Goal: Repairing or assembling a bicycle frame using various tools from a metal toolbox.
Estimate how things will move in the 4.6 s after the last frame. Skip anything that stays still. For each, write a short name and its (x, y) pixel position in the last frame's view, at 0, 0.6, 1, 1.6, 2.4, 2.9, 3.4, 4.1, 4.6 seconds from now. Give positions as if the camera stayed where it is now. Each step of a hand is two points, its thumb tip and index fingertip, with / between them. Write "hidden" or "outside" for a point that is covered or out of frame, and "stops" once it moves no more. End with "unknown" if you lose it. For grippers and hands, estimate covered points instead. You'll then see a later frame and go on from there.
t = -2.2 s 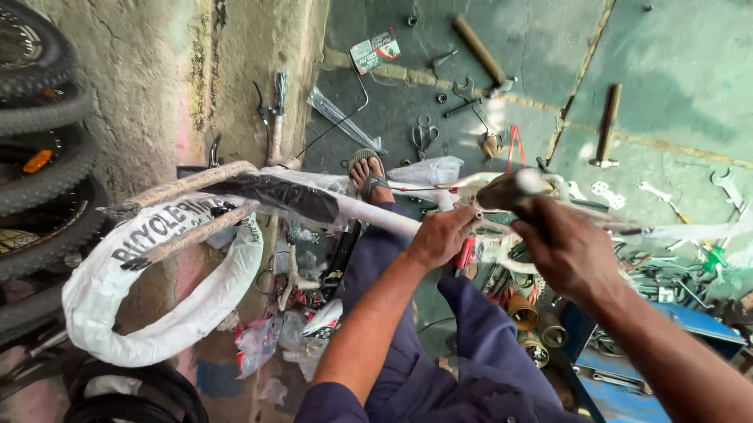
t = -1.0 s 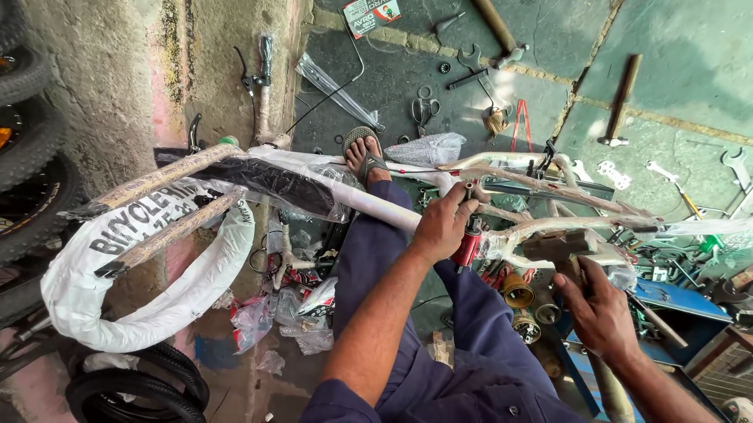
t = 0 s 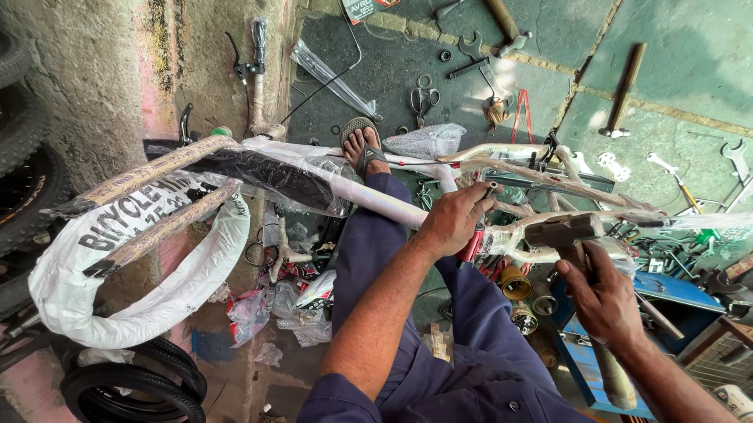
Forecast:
short sledgehammer with wooden handle: (579, 263) (638, 204) (601, 166) (527, 182) (592, 366) (538, 388) (515, 392) (481, 292) (461, 234)
small metal socket tube: (491, 189) (495, 194) (485, 191) (482, 193) (463, 195) hidden hidden (396, 196) (416, 220)
left hand: (491, 202)/(497, 189) (493, 206)/(497, 190) (485, 203)/(489, 190) (484, 205)/(487, 194) (477, 204)/(469, 193) (415, 375)/(397, 352) (372, 384)/(373, 357) (403, 203)/(395, 194) (426, 236)/(429, 220)
right hand: (563, 266)/(576, 251) (607, 227)/(609, 211) (567, 215)/(579, 209) (540, 192)/(543, 176) (586, 384)/(596, 364) (519, 419)/(548, 393) outside/(521, 390) (446, 268)/(443, 246) (426, 243)/(413, 232)

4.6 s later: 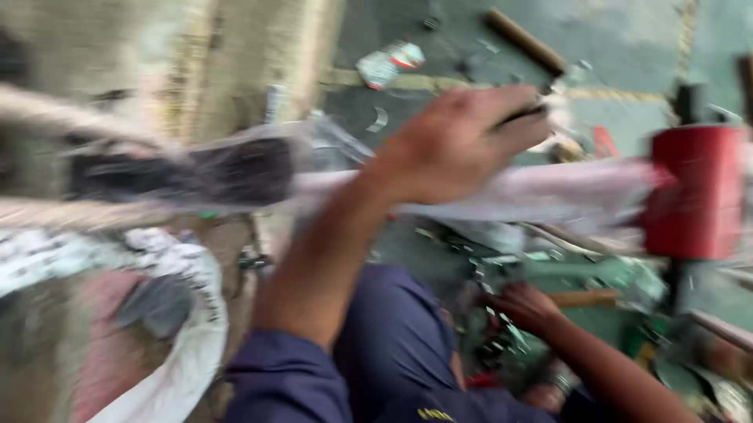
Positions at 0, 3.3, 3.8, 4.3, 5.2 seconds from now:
short sledgehammer with wooden handle: (559, 300) hidden (585, 239) stops
small metal socket tube: (521, 115) (505, 63) (542, 64) (717, 72) hidden
left hand: (550, 135)/(548, 119) (508, 70)/(498, 74) (526, 161)/(528, 156) (706, 65)/(694, 43) outside/(735, 24)

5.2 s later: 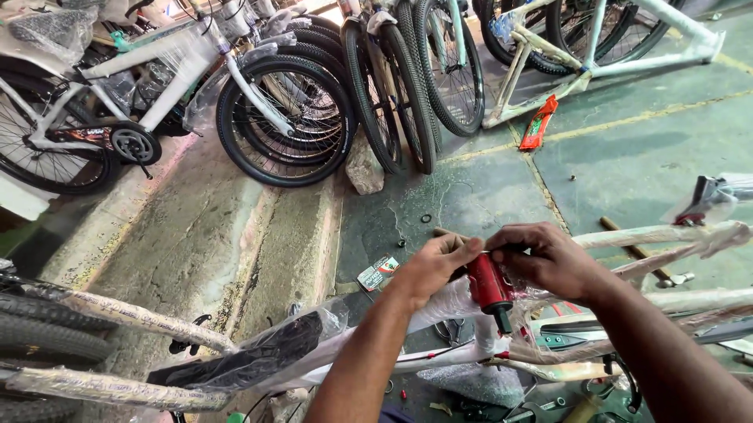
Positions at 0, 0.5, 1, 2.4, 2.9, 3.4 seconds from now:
short sledgehammer with wooden handle: (582, 410) (582, 410) (582, 410) (582, 410) outside outside
right hand: (500, 258)/(488, 253) (501, 258)/(489, 252) (500, 258)/(487, 254) outside outside outside

